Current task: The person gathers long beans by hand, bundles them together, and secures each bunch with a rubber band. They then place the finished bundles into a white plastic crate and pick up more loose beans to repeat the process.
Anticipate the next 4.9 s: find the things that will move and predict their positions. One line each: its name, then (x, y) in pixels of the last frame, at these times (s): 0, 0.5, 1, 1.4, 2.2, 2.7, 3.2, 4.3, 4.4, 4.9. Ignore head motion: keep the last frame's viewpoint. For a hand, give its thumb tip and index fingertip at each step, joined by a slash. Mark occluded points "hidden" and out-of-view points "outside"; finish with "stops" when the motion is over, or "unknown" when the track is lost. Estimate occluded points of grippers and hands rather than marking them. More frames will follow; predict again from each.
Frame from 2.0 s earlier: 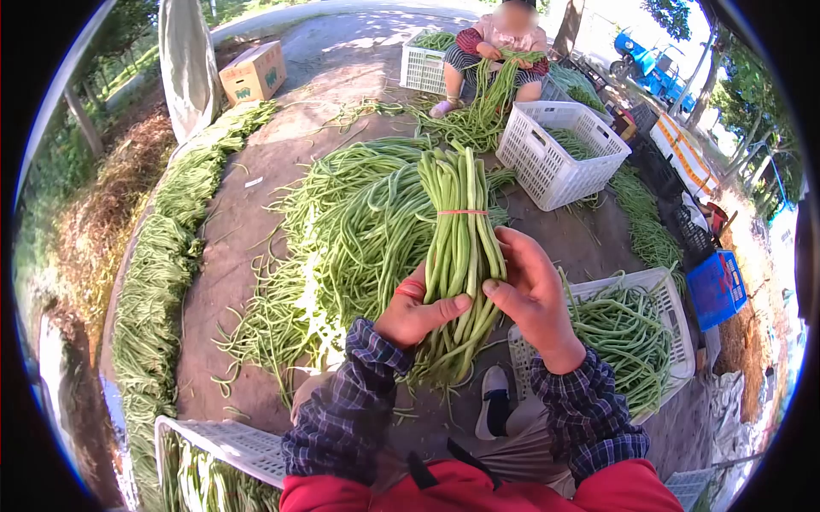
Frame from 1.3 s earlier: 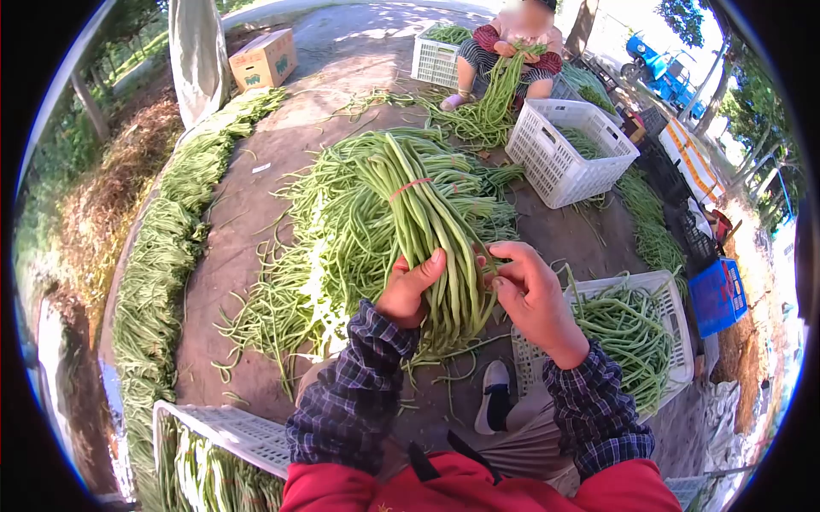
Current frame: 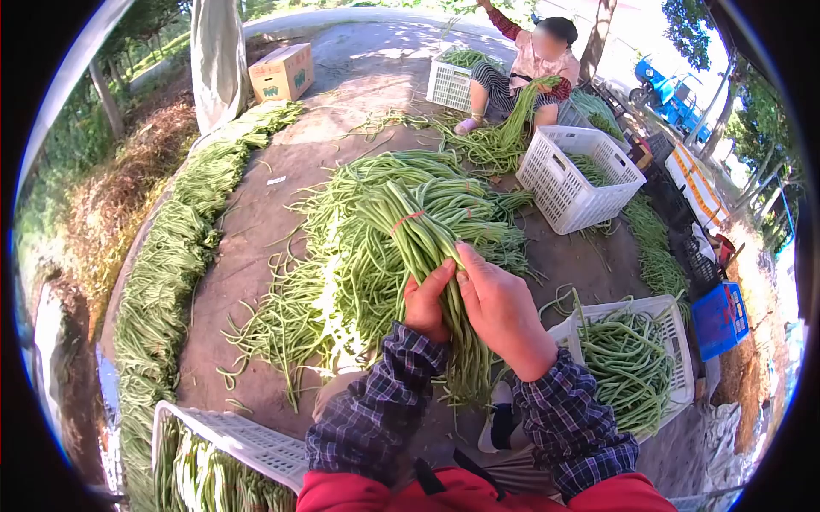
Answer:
thick bundle of long beans with red rubber band: (433, 256) (445, 269) (433, 277) (451, 276) (455, 255) (450, 254) (442, 258) (399, 291) (402, 290) (431, 258)
single long green bean: hidden (479, 311) (708, 303) (718, 284) hidden hidden hidden hidden hidden hidden
single long green bean: hidden hidden hidden hidden hidden hidden (473, 280) (727, 297) (700, 308) hidden
left hand: (445, 265)/(448, 249) (438, 262)/(458, 260) (396, 246)/(433, 242) (414, 247)/(455, 243) (448, 264)/(469, 260) (465, 283)/(468, 264) (453, 278)/(462, 265) (344, 256)/(386, 244) (343, 256)/(386, 244) (469, 283)/(441, 245)
right hand: (465, 278)/(462, 248) (485, 333)/(484, 306) (706, 313)/(703, 294) (736, 293)/(739, 281) (484, 299)/(490, 281) (479, 291)/(485, 263) (489, 304)/(477, 278) (744, 304)/(746, 294) (717, 313)/(719, 308) (531, 332)/(541, 270)

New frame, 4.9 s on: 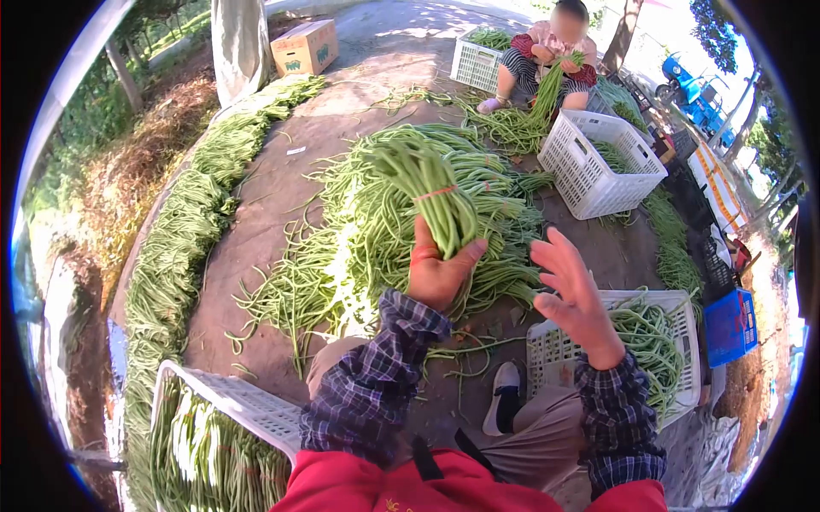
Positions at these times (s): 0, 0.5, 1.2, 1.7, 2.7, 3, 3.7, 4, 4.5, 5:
thick bundle of long beans with red rubber band: (442, 215) (521, 247) (486, 235) (469, 213) (440, 205) (452, 214) (456, 211) (457, 209) (444, 215) (428, 205)
pale long green bean: hidden hidden hidden (491, 216) (571, 258) (541, 237) (525, 213) (477, 241) (451, 238) (556, 251)
left hand: (481, 243)/(453, 202) (507, 291)/(496, 220) (476, 234)/(491, 238) (475, 232)/(475, 211) (419, 189)/(442, 191) (437, 200)/(456, 204) (461, 223)/(465, 217) (459, 226)/(464, 221) (441, 223)/(458, 225) (409, 194)/(431, 196)
right hand: (541, 296)/(555, 236) (544, 231)/(530, 213) (511, 234)/(518, 200) (495, 238)/(506, 214) (566, 242)/(557, 238) (533, 237)/(520, 236) (511, 223)/(515, 218) (476, 242)/(481, 228) (466, 249)/(465, 228) (546, 254)/(534, 254)

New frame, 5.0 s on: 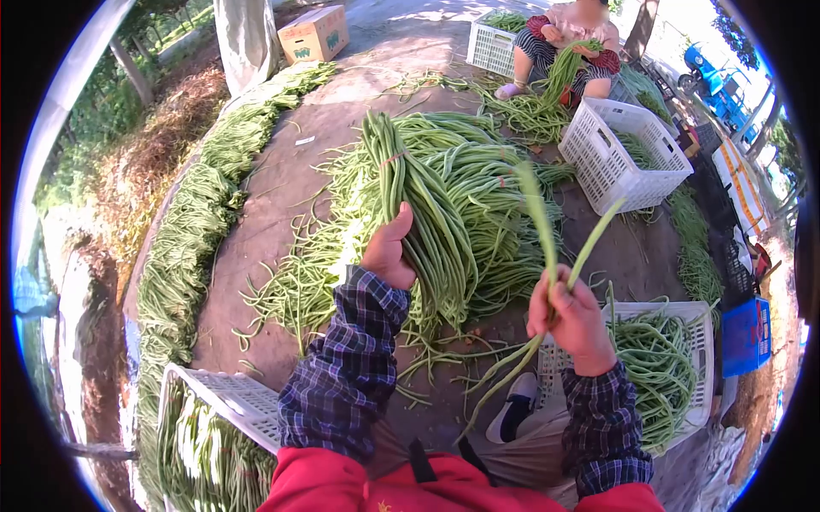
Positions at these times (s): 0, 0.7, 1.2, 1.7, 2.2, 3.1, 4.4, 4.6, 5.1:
thick bundle of long beans with red rubber band: (425, 215) (526, 240) (544, 246) (517, 265) (502, 244) (444, 257) (497, 279) (522, 332) (505, 301)
pale long green bean: (570, 282) (572, 232) (602, 227) (566, 222) (538, 235) (583, 288) hidden hidden hidden
pale long green bean: (551, 271) (569, 230) (594, 227) (563, 219) (532, 232) (582, 284) hidden hidden hidden
left hand: (403, 204)/(429, 204) (531, 281)/(519, 239) (509, 271)/(515, 255) (516, 266)/(534, 262) (506, 256)/(511, 234) (387, 195)/(407, 186) (493, 330)/(504, 259) (510, 375)/(531, 326) (480, 347)/(448, 254)
right hand: (557, 284)/(544, 283) (530, 242)/(536, 214) (579, 220)/(574, 201) (535, 246)/(532, 228) (522, 252)/(524, 248) (584, 299)/(557, 319) (593, 364)/(588, 274) (525, 360)/(511, 251) (527, 271)/(564, 191)

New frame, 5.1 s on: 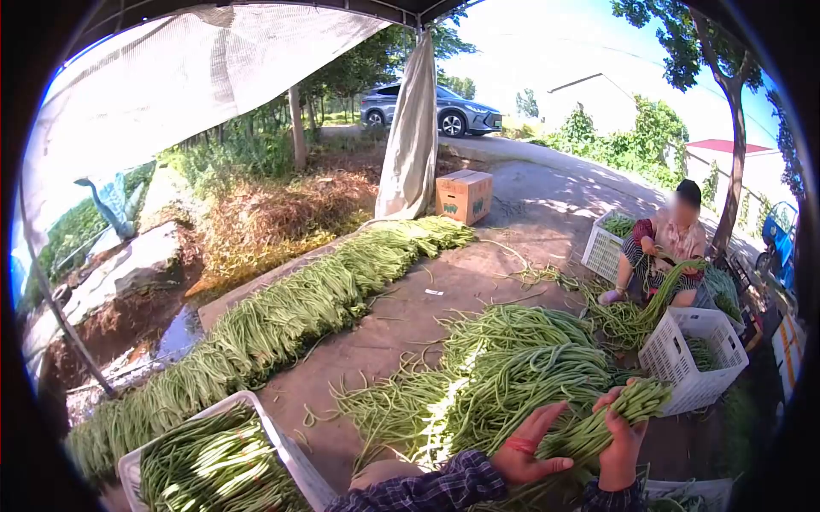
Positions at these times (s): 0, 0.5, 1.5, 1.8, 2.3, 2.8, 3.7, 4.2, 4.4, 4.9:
thick bundle of long beans with red rubber band: (592, 433) (579, 418) (575, 458) (580, 441) (560, 445) (567, 452) (569, 445) (552, 445) (545, 446) (546, 454)
left hand: (567, 461)/(567, 407) (572, 443)/(565, 398) (555, 490)/(577, 478) (577, 479)/(583, 421) (561, 461)/(576, 438) (560, 462)/(578, 459) (564, 471)/(574, 453) (553, 435)/(568, 442) (539, 424)/(565, 441) (548, 438)/(566, 449)
right hand: (608, 415)/(634, 380) (553, 417)/(583, 386) (591, 442)/(597, 400) (585, 424)/(599, 396) (623, 426)/(599, 396) (573, 436)/(582, 399) (572, 429)/(571, 417) (598, 414)/(589, 390) (577, 431)/(578, 419) (567, 443)/(572, 441)

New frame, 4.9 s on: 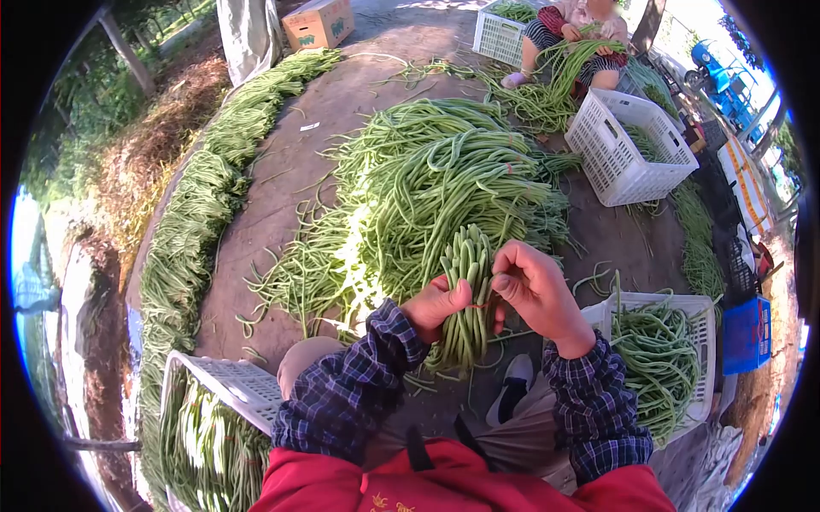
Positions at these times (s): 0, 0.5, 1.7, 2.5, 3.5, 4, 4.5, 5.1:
thick bundle of long beans with red rubber band: (466, 305) (466, 302) (506, 287) (497, 284) (490, 255) (496, 268) (428, 452) (114, 438)
left hand: (458, 285)/(500, 285) (454, 267)/(493, 277) (504, 312)/(499, 259) (486, 270)/(470, 240) (498, 271)/(479, 232) (505, 322)/(460, 231) (472, 422)/(436, 358) (155, 475)/(131, 454)
right hand: (493, 284)/(501, 278) (483, 284)/(494, 271) (527, 252)/(533, 225) (515, 242)/(531, 227) (493, 224)/(504, 215) (526, 229)/(539, 212) outside (328, 392)/(302, 323)

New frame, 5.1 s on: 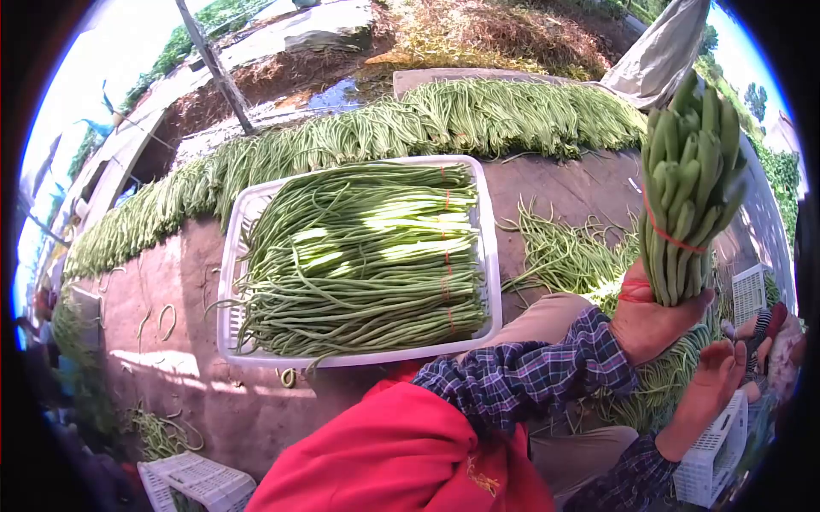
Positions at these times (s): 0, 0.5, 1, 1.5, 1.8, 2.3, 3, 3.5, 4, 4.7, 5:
thick bundle of long beans with red rubber band: (679, 218) (142, 71) (403, 257) (366, 263) (355, 268) (381, 269) (585, 334) hidden hidden hidden hidden
thin bundle of long beans with red rubber band: hidden hidden hidden hidden hidden hidden hidden (651, 354) (651, 354) (676, 378) (717, 411)
right hand: (732, 366)/(738, 340) (663, 341)/(664, 335) (651, 371)/(654, 365) (641, 320)/(643, 313) (428, 278)/(428, 241) (438, 267)/(431, 242) (611, 319)/(622, 298) (701, 396)/(702, 392) (700, 356)/(694, 365) (714, 385)/(721, 376) (762, 408)/(766, 391)

